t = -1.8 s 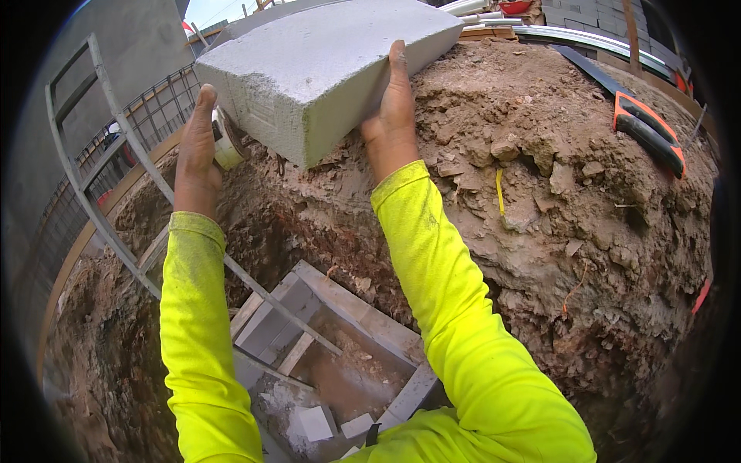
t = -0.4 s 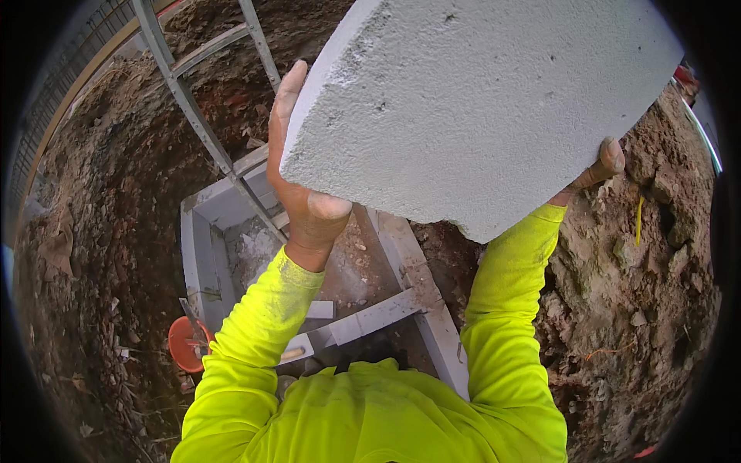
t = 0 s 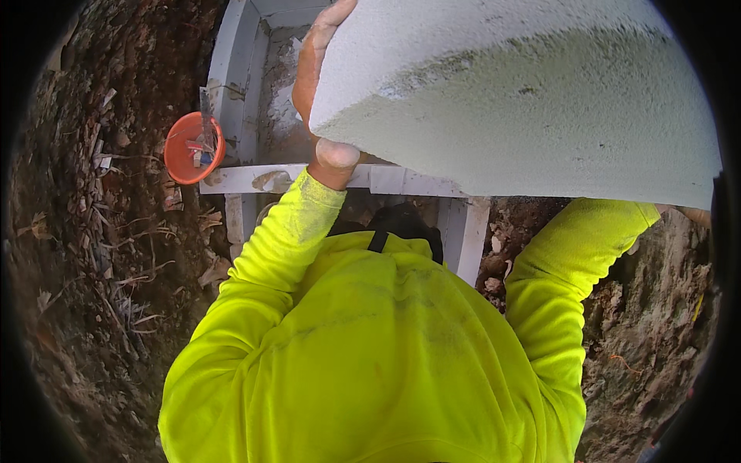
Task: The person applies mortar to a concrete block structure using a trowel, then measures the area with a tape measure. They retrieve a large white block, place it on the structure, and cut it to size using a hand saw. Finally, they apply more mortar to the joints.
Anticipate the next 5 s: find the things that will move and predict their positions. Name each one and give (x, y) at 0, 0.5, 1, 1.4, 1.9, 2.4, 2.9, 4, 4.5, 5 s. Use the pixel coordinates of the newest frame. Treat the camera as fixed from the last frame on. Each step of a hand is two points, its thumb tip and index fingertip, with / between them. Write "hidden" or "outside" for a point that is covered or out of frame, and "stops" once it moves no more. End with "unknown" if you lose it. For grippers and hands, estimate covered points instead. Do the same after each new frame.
large white concrete block: (509, 104) (350, 150) (376, 214) (383, 218) (357, 221) (376, 208) (376, 204) (349, 191) (343, 211) (335, 194)
wooden-handled trowel: (276, 181) (276, 181) (276, 181) (276, 181) (283, 182) (489, 170) (490, 200) (448, 197) (488, 193) (481, 189)
tape measure: hidden hidden hidden (289, 199) (294, 210) (290, 176) hidden hidden hidden hidden
left hand: (352, 171)/(345, 8) (175, 186)/(210, 141) (287, 188)/(290, 183) (297, 197)/(300, 189) (305, 214)/(302, 194) (296, 171)/(300, 171) (292, 151)/(300, 155) (236, 157)/(243, 163) (234, 157)/(239, 166) (242, 164)/(245, 165)
right hand: (708, 182)/(701, 148) (466, 159)/(462, 146) (430, 228)/(425, 225) (433, 219)/(429, 223) (302, 191)/(301, 186) (491, 178)/(490, 174) (490, 199)/(488, 198) (445, 196)/(442, 196) (488, 206)/(492, 202) (353, 168)/(345, 151)

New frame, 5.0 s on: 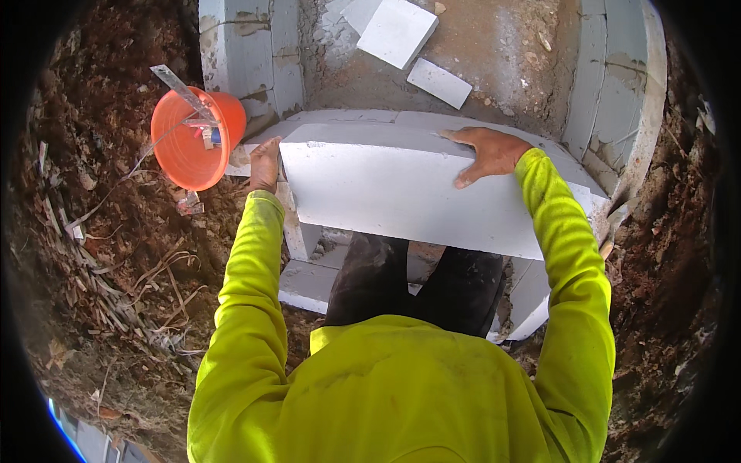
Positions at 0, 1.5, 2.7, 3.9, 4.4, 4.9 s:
tape measure: hidden (377, 169) (410, 155) (416, 154) stops
left hand: (275, 138)/(280, 137) (286, 164)/(288, 158) (289, 146)/(292, 139) (288, 146)/(288, 144) (288, 145)/(289, 144) (290, 140)/(292, 138)
right hand: (460, 182)/(446, 134) (499, 179)/(493, 181) (565, 189)/(561, 191) (581, 194)/(578, 195) (585, 198)/(582, 197) (587, 199)/(585, 198)

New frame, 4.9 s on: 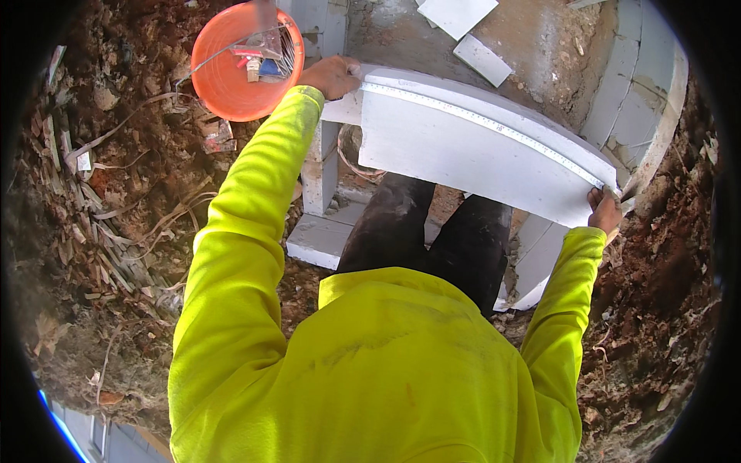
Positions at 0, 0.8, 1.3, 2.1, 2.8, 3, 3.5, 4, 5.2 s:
tape measure: (482, 120) (485, 121) (496, 121) (498, 123) (490, 124) (491, 124) (490, 138) (481, 160) (332, 135)
left hand: (356, 82)/(354, 81) (352, 81)/(350, 80) (343, 80)/(342, 81) (341, 81)/(341, 81) (350, 85)/(347, 85) (352, 84)/(349, 84) (341, 99)/(339, 103) (339, 123)/(336, 123) (345, 156)/(324, 118)
right hand: (606, 187)/(604, 186) (606, 183)/(602, 182) (606, 179)/(605, 178) (605, 180)/(602, 182) (606, 182)/(603, 184) (607, 184)/(604, 185) (600, 189)/(597, 189) (588, 205)/(585, 206) (471, 221)/(480, 206)

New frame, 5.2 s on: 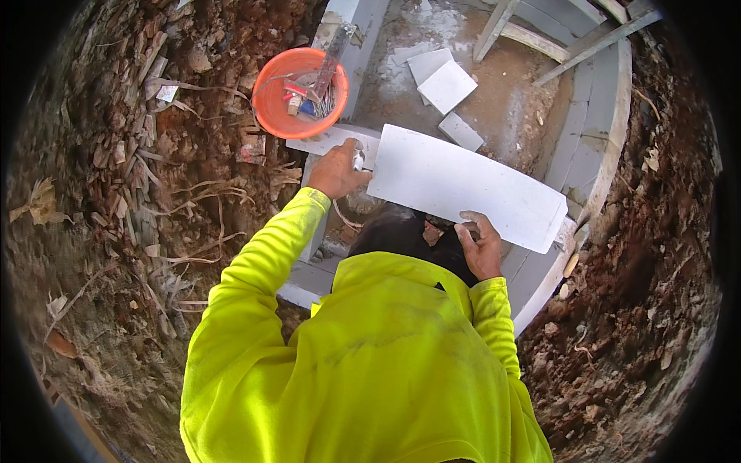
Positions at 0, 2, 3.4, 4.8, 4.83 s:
large white concrete block: (465, 185) (477, 192) (475, 189) (481, 192) (482, 192)
orange-handled hand saw: hidden outside (538, 264) (531, 275) (535, 263)
left hand: (367, 176)/(355, 147) (413, 144)/(416, 113) (543, 188)/(527, 170) stops

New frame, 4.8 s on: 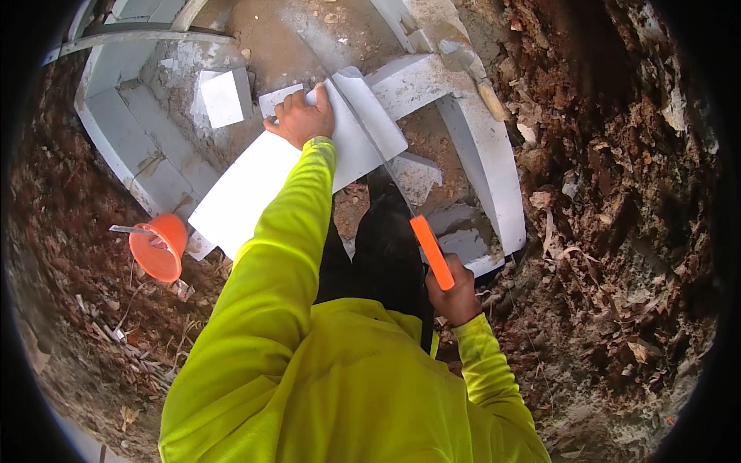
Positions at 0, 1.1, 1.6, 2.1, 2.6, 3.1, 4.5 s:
orange-handled hand saw: (394, 182) (414, 212) (385, 159) (371, 141) (408, 202) (390, 170) (372, 138)
left hand: (319, 87)/(301, 94) (310, 90)/(297, 96) (310, 90)/(300, 94) (305, 89)/(298, 93) (302, 89)/(296, 94) stops
right hand: (429, 269)/(437, 262) (442, 283)/(448, 272) (428, 254)/(434, 245) (430, 252)/(430, 242) (443, 275)/(441, 258) (432, 252)/(435, 249) (417, 217)/(418, 209)

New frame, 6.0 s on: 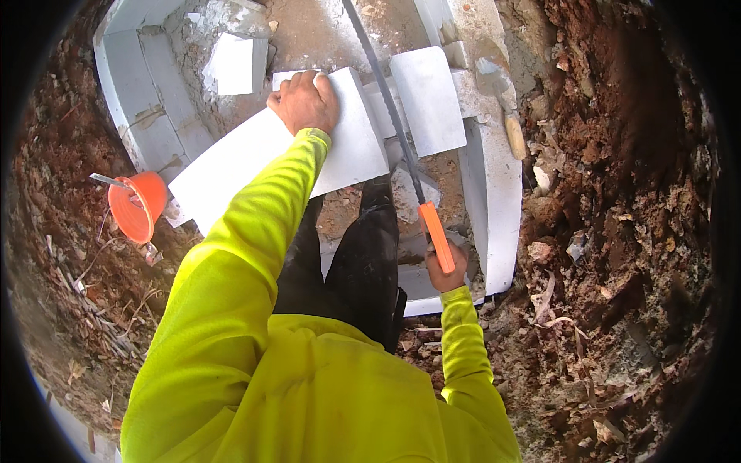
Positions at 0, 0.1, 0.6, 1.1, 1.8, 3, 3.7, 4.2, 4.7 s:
large white concrete block: (276, 153) (271, 157) (296, 156) (288, 165) (288, 175) (254, 183) stops
orange-handled hand saw: (403, 139) (427, 135) (417, 142) (430, 152) (444, 186) (405, 254) (392, 225) (383, 230) (377, 189)
left hand: (319, 78)/(314, 75) (320, 79)/(314, 76) (271, 127)/(268, 105) (257, 163)/(267, 108) (237, 212)/(246, 138) (296, 176)/(265, 123) (321, 153)/(294, 108) (336, 139)/(306, 103) (336, 139)/(307, 102)
right hand: (430, 251)/(432, 244) (448, 260)/(450, 253) (426, 275)/(434, 270) (407, 286)/(418, 284) (429, 296)/(437, 296) (431, 363)/(448, 339) (423, 356)/(438, 324) (415, 370)/(430, 335) (405, 319)/(416, 283)

